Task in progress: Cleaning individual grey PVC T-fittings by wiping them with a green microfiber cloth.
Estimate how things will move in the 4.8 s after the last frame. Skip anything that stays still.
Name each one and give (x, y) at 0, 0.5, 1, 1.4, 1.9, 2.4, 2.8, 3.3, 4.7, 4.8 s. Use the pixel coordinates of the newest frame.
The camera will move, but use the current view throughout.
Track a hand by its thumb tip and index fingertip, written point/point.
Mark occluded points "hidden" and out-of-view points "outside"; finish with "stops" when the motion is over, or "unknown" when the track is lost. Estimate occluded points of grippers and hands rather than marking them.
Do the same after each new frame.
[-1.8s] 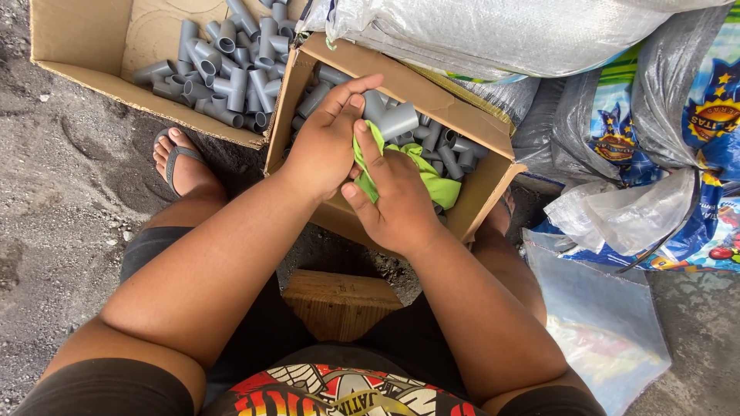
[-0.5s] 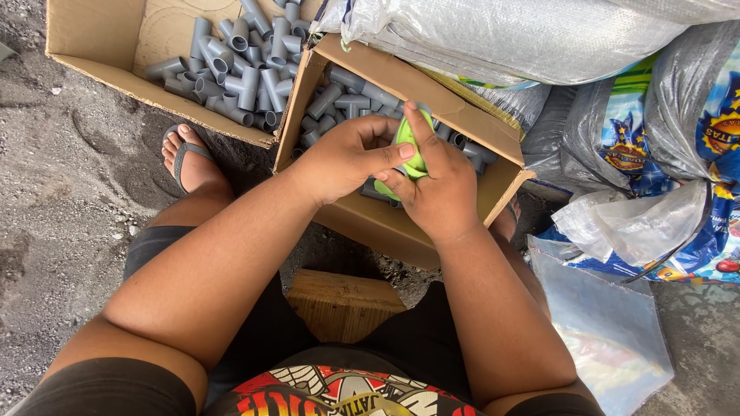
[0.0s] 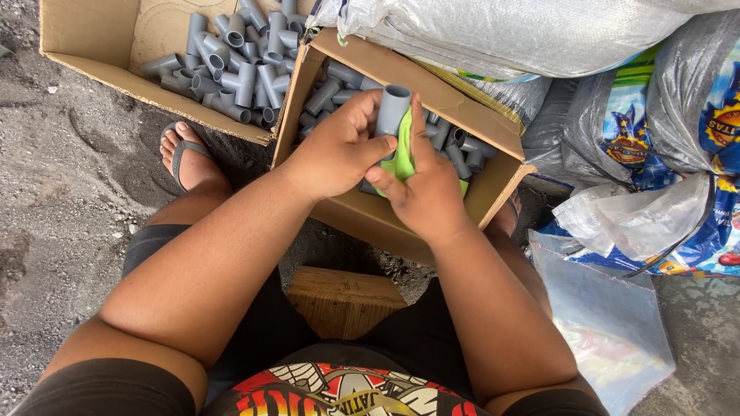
green microfiber cloth: (404, 153) (409, 157) (392, 178) (400, 164) (403, 165) (401, 167) (396, 174) (410, 166) (407, 177) (401, 175)
grey PVC T-fitting: (391, 116) (397, 123) (373, 120) (369, 119) (390, 123) (388, 114) (395, 114) (403, 124) (413, 129) (407, 122)
left hand: (391, 141)/(403, 109) (396, 143)/(408, 113) (396, 130)/(394, 116) (392, 125)/(388, 111) (393, 128)/(396, 105) (393, 125)/(393, 100) (388, 128)/(385, 87) (402, 142)/(384, 118) (407, 151)/(405, 112) (402, 144)/(396, 108)
right hand: (368, 172)/(420, 99) (383, 162)/(428, 100) (406, 142)/(398, 103) (403, 137)/(407, 116) (406, 144)/(409, 117) (405, 148)/(405, 138) (410, 145)/(410, 138) (438, 133)/(437, 129) (432, 137)/(429, 123) (421, 141)/(421, 127)

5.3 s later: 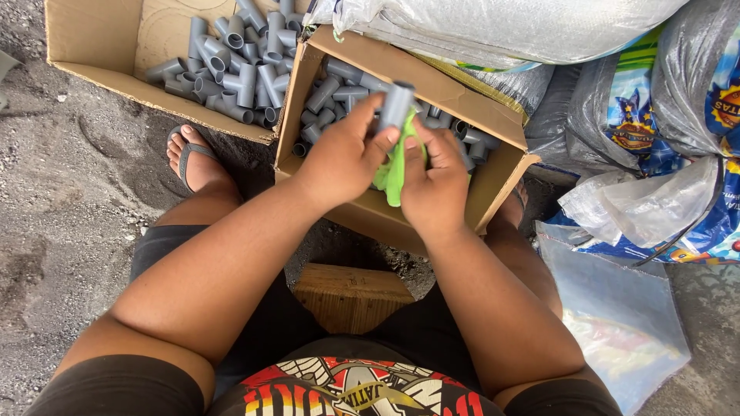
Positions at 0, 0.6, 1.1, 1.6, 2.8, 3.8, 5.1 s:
grey PVC T-fitting: (394, 110) (407, 116) (398, 118) (400, 120) (389, 114) (393, 120) (378, 121)
left hand: (394, 129)/(389, 96) (395, 118)/(403, 100) (399, 144)/(391, 109) (393, 143)/(387, 121) (388, 122)/(390, 84) (393, 133)/(401, 92) (376, 131)/(373, 89)
right hand: (417, 140)/(410, 125) (412, 134)/(413, 120) (433, 124)/(431, 103) (422, 131)/(423, 119) (419, 126)/(422, 108) (418, 133)/(420, 105) (387, 154)/(385, 135)

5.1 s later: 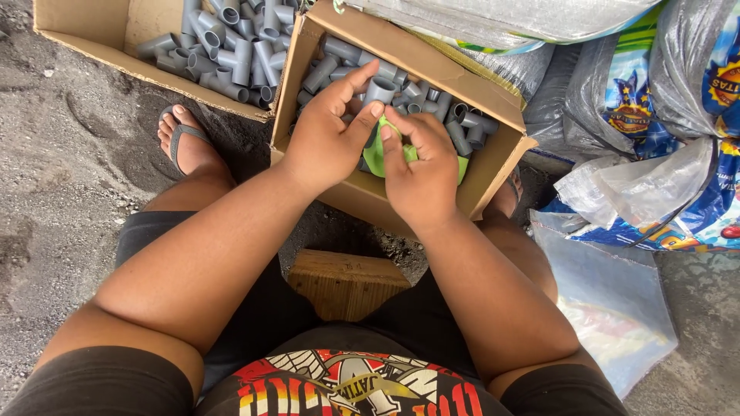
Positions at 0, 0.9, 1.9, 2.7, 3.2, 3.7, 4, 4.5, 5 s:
green microfiber cloth: (384, 150) (413, 156) (392, 153) (391, 148) (391, 142) (401, 141) (389, 126) (388, 132) (389, 134)
grey PVC T-fitting: (379, 96) (406, 105) (402, 104) (392, 106) (377, 109) (399, 111) (380, 94) stops
left hand: (377, 106)/(375, 62) (381, 139)/(401, 92) (382, 115)/(386, 122) (384, 105)/(373, 101) (354, 81)/(371, 102) (388, 99)/(396, 115) (362, 78)/(383, 110) (371, 80)/(384, 114) (368, 77)/(373, 123)
right hand: (388, 129)/(386, 110) (385, 132)/(382, 122) (422, 102)/(418, 93) (415, 99)/(408, 84) (410, 100)/(402, 89) (429, 94)/(423, 80) (409, 107)/(407, 86) (410, 103)/(412, 86) (407, 107)/(406, 94)

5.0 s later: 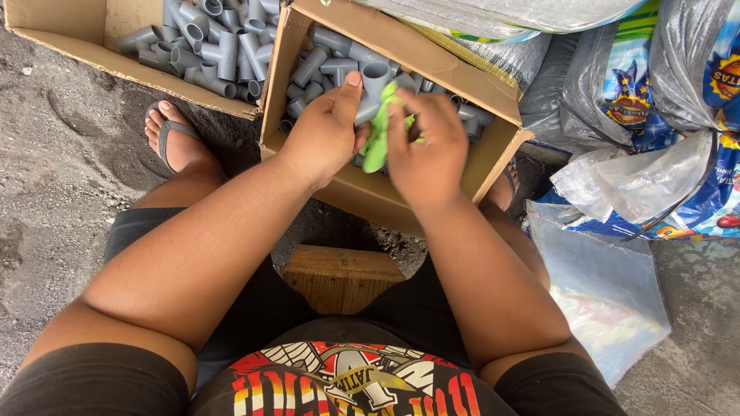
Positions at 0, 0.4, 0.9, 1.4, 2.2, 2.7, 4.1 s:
green microfiber cloth: (380, 134) (380, 136) (380, 133) (396, 121) (382, 136) (371, 139) (364, 133)
grey PVC T-fitting: (371, 90) (375, 90) (372, 89) (383, 89) (376, 82) (369, 74) (340, 66)
left hand: (357, 75)/(364, 122) (361, 72)/(367, 120) (356, 72)/(364, 112) (378, 93)/(400, 98) (368, 108)/(380, 116) (379, 128)/(363, 108) (344, 86)/(341, 98)
right hand: (398, 106)/(397, 92) (392, 109)/(387, 107) (391, 107)/(397, 83) (405, 105)/(410, 72) (411, 107)/(393, 90) (390, 115)/(370, 98) (390, 101)/(379, 93)

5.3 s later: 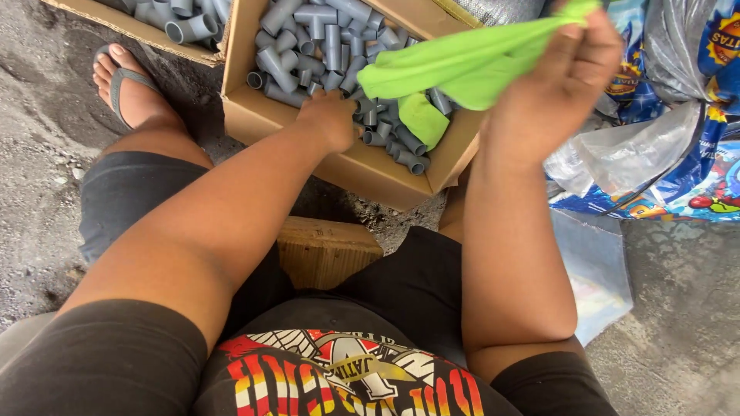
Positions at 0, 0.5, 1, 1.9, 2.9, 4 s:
green microfiber cloth: (474, 64) (531, 103) (506, 99) (398, 98) (381, 88) (380, 95)
grey PVC T-fitting: hidden hidden (382, 71) (387, 46) (379, 32) (365, 33)
left hand: (361, 128)/(352, 112) (365, 126)/(374, 95) (369, 72)/(383, 78) (393, 56)/(396, 13) (371, 5)/(376, 19) (343, 1)/(357, 22)
right hand: (576, 32)/(581, 14) (683, 100)/(699, 79) (618, 65)/(626, 55) (428, 57)/(433, 42) (391, 56)/(401, 32) (359, 70)/(356, 61)

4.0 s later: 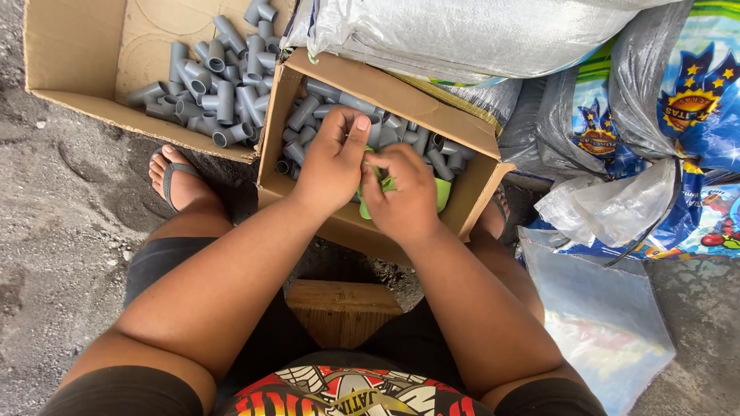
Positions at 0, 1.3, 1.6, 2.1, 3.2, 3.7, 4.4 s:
green microfiber cloth: (387, 183) (422, 181) (417, 180) (419, 183) (418, 179) (420, 181) (381, 166)
grey PVC T-fitting: (371, 136) (367, 139) (361, 140) (354, 143) (350, 139) (354, 138) (361, 137)
left hand: (352, 117)/(364, 128) (344, 117)/(356, 126) (345, 122)/(356, 130) (339, 123)/(349, 130) (329, 116)/(345, 132) (334, 120)/(353, 134) (342, 118)/(356, 125)
right hand: (369, 164)/(365, 160) (356, 171)/(354, 167) (377, 154)/(387, 123) (365, 155)/(363, 136) (355, 164)/(344, 150) (357, 163)/(349, 146) (375, 150)/(373, 131)

